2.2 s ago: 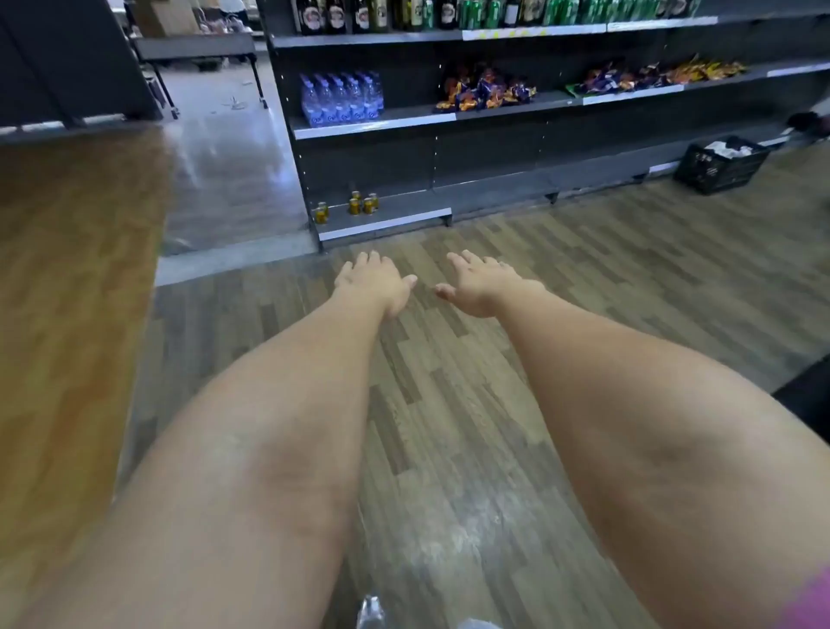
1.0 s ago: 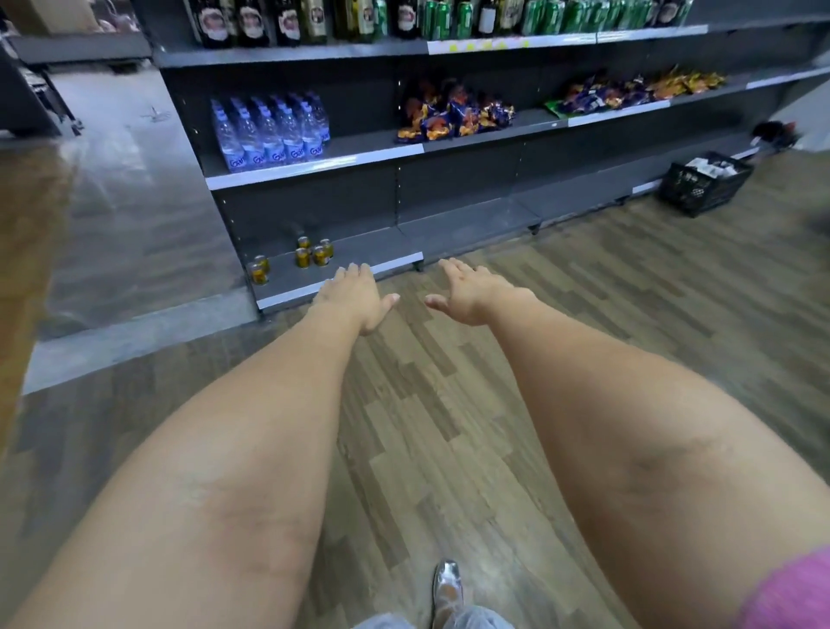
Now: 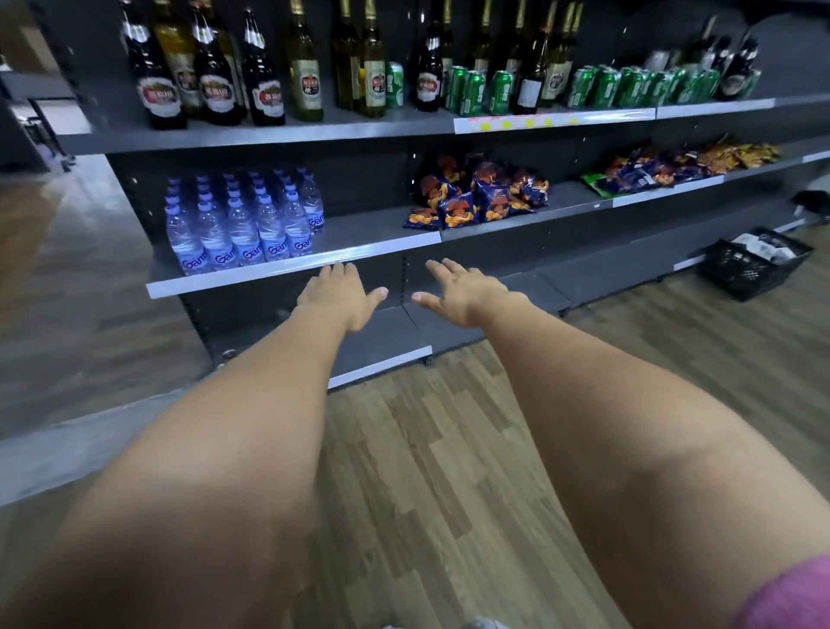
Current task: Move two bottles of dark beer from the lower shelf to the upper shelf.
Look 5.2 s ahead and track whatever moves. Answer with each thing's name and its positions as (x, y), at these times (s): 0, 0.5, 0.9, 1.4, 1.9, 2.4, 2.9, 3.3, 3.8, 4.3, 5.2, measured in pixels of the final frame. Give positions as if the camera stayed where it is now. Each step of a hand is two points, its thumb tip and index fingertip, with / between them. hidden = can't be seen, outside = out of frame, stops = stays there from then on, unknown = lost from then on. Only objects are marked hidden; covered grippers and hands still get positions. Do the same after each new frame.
dark beer bottle with orange cap: (214, 75) (214, 75) (214, 75) (214, 75) (214, 75) (214, 75) (214, 75) (214, 70) (216, 78) (254, 57) (551, 161)
dark beer bottle with blue cap: (263, 79) (263, 79) (263, 79) (263, 79) (263, 79) (263, 79) (262, 83) (262, 85) (266, 84) (321, 62) (604, 174)
left hand: (382, 289)/(345, 269) (354, 220)/(325, 209) (354, 144)/(326, 128) (334, 113)/(308, 96) (324, 95)/(305, 73) (297, 63)/(290, 62) (223, 79)/(196, 56) (234, 79)/(186, 47) (234, 79)/(198, 74) (274, 56)/(234, 53) (564, 165)/(537, 154)
right hand: (414, 293)/(431, 258) (383, 221)/(397, 198) (379, 152)/(388, 134) (358, 116)/(366, 99) (334, 93)/(341, 76) (318, 78)/(314, 58) (239, 65)/(268, 43) (239, 73)/(267, 65) (242, 77)/(270, 66) (296, 54)/(329, 46) (582, 162)/(615, 161)

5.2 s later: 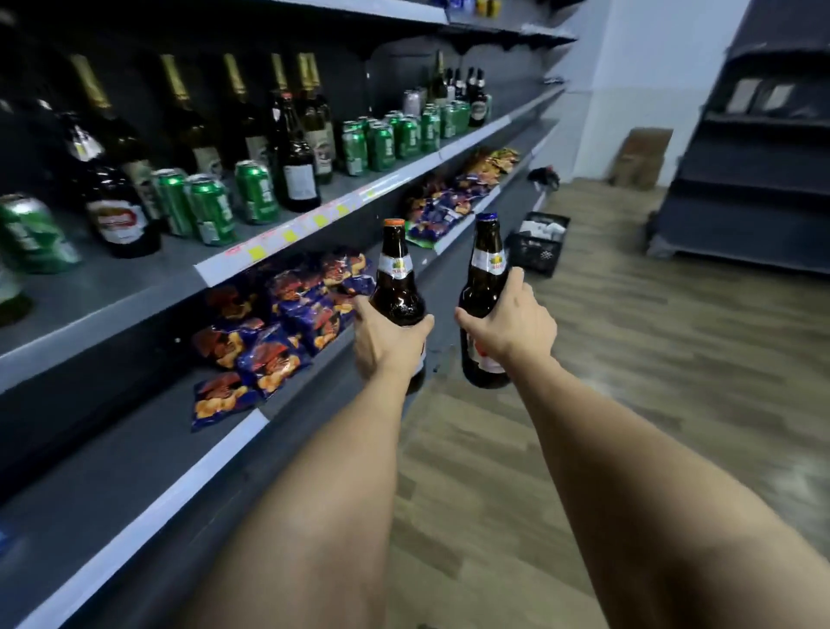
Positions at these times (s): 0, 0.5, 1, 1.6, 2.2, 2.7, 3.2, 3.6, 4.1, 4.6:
dark beer bottle with orange cap: (398, 306) (481, 246) (530, 215) (547, 177) (534, 142) (522, 111) (499, 97) (500, 89) (491, 92) (475, 95)
dark beer bottle with blue cap: (485, 305) (541, 248) (582, 217) (594, 175) (570, 137) (549, 110) (524, 89) (515, 85) (504, 88) (484, 89)
left hand: (426, 315)/(372, 306) (501, 252)/(466, 246) (547, 219)/(518, 215) (563, 176)/(539, 175) (548, 140)/(527, 140) (534, 109)/(516, 110) (510, 96)/(493, 95) (511, 88)/(495, 88) (501, 92)/(489, 91) (485, 94)/(474, 94)
right hand: (455, 308)/(501, 292) (519, 248)/(556, 239) (564, 219)/(592, 211) (581, 176)/(601, 170) (561, 139)/(575, 132) (541, 111)/(550, 105) (517, 91)/(524, 85) (509, 87)/(516, 81) (499, 90)/(502, 84) (481, 92)/(484, 87)

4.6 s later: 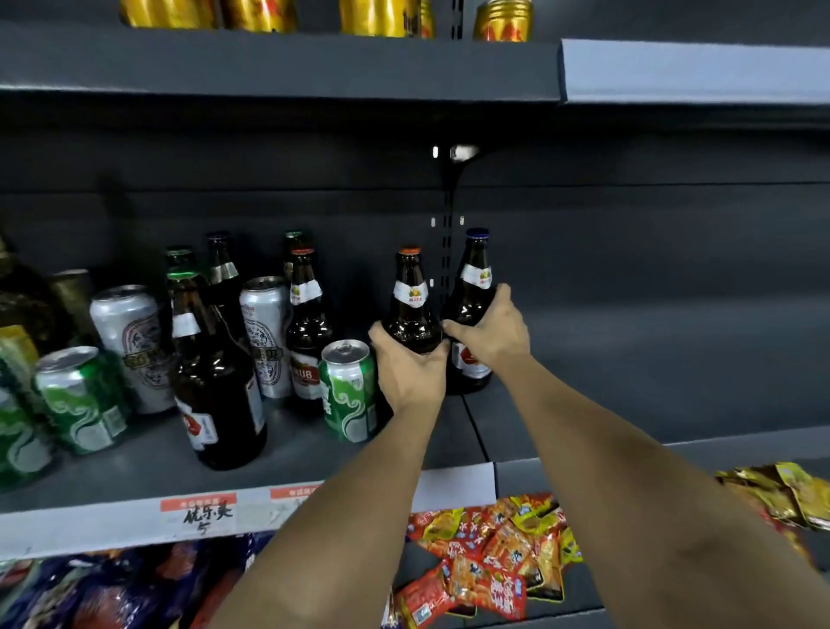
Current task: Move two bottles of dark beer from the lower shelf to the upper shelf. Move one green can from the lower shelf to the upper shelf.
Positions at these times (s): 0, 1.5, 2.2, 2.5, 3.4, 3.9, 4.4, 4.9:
dark beer bottle with blue cap: (471, 315) (449, 303) (449, 303) (449, 303) hidden hidden hidden hidden
green beer can: (349, 390) (349, 390) (349, 390) (350, 392) outside hidden hidden hidden
left hand: (446, 336)/(387, 323) (430, 350)/(381, 325) (315, 391)/(306, 380) (288, 410)/(283, 396) outside unknown
right hand: (444, 323)/(485, 304) (481, 332)/(487, 300) (317, 361)/(360, 322) (319, 371)/(363, 342) outside unknown

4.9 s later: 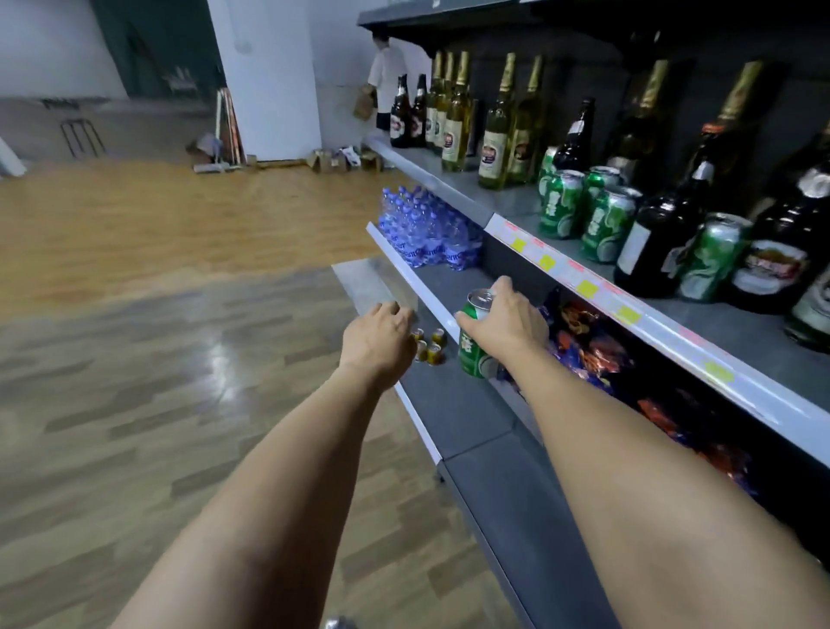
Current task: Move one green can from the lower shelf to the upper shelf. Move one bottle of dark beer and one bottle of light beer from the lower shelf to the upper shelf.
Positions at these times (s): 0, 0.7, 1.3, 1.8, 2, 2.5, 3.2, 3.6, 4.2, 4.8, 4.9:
green beer can: (479, 335) (446, 173) (458, 157) stops
dark beer bottle with orange cap: (401, 114) (401, 114) (401, 114) (401, 114) (401, 114) (399, 111) (417, 121) (427, 121) (409, 108) (387, 158) (378, 179)
tall light beer bottle with gold foil neck: (445, 109) (445, 109) (445, 109) (445, 109) (445, 109) (445, 109) (446, 109) (450, 109) (413, 97) (352, 142) (339, 162)
left hand: (414, 331)/(410, 319) (393, 183)/(393, 181) (423, 153)/(424, 152) (420, 151)/(424, 150) (409, 147)/(413, 145) (399, 117)/(384, 104) (416, 120)/(407, 119) (424, 123)/(415, 121) (403, 109)/(399, 106) (365, 158)/(382, 154) (352, 179)/(373, 175)
right hand: (458, 317)/(497, 299) (434, 153)/(464, 144) (448, 140)/(475, 135) (446, 128)/(464, 115) (428, 126)/(441, 119) (423, 115)/(441, 113) (436, 118)/(459, 120) (439, 117)/(462, 118) (406, 109)/(422, 109) (362, 156)/(354, 159) (350, 177)/(338, 182)

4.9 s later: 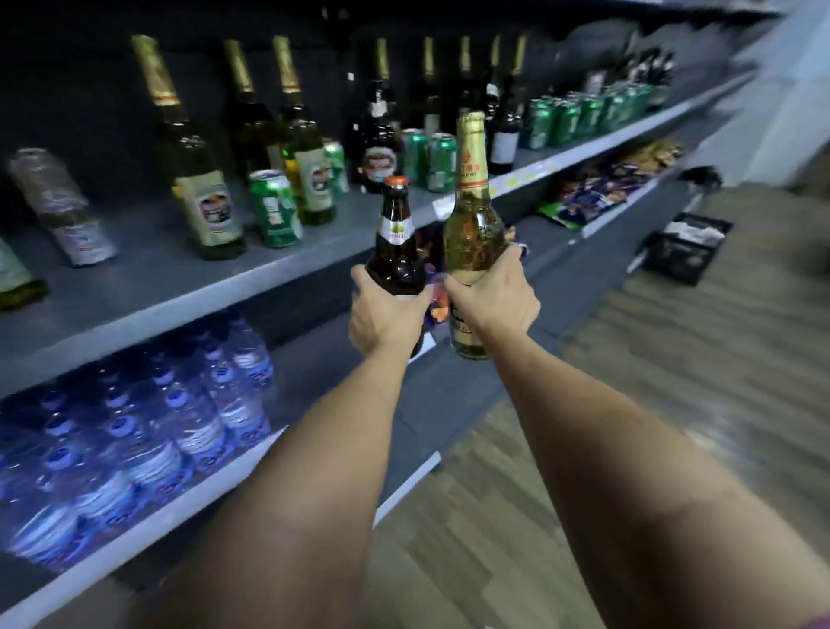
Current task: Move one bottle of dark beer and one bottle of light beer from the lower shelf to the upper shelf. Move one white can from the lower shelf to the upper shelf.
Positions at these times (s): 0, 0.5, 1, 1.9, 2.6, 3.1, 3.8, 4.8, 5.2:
dark beer bottle with orange cap: (397, 267) (641, 260) (714, 202) (768, 137) (710, 98) (672, 80) (653, 84) (670, 76) (670, 76)
tall light beer bottle with gold foil neck: (475, 246) (728, 259) (808, 202) (829, 131) (754, 96) (715, 70) (685, 64) (671, 73) (687, 60)
left hand: (434, 281)/(378, 276) (677, 273)/(617, 258) (741, 211)/(694, 203) (787, 142)/(749, 141) (722, 104)/(698, 104) (679, 82)/(656, 83) (655, 88)/(638, 87) (681, 68)/(671, 67) (668, 78)/(657, 66)
right hand: (448, 272)/(497, 267) (697, 281)/(747, 278) (777, 216)/(822, 217) (811, 141)/outside (742, 104)/(760, 102) (706, 77)/(718, 76) (678, 70)/(686, 69) (669, 78)/(672, 73) (684, 60)/(686, 53)

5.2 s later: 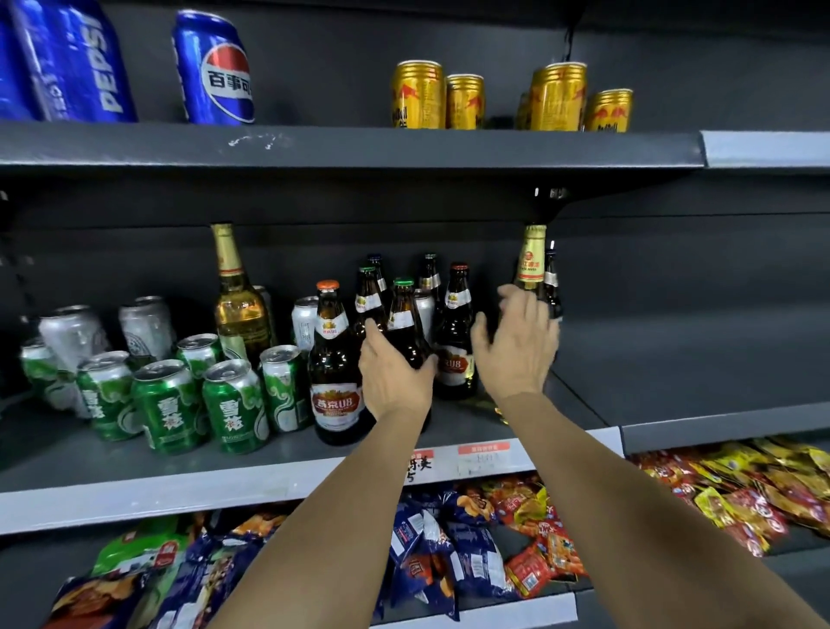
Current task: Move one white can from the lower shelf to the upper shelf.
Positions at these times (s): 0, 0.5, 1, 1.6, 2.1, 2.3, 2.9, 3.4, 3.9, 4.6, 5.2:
tall white beer can: (424, 318) (424, 318) (424, 318) (430, 336) (429, 334) (427, 320) (433, 289) (456, 310) (404, 394) outside outside
left hand: (431, 354)/(366, 317) (418, 357)/(378, 314) (421, 356)/(378, 316) (418, 358)/(378, 315) (422, 362)/(371, 316) (423, 361)/(370, 317) (420, 354)/(368, 315) (438, 355)/(387, 310) (341, 420)/(325, 377) outside unknown
right hand: (483, 316)/(499, 295) (445, 301)/(488, 273) (446, 322)/(473, 302) (434, 312)/(426, 303) (422, 315)/(430, 290) (416, 304)/(433, 278) (416, 267)/(452, 237) (435, 258)/(473, 236) (377, 345)/(411, 313) outside unknown

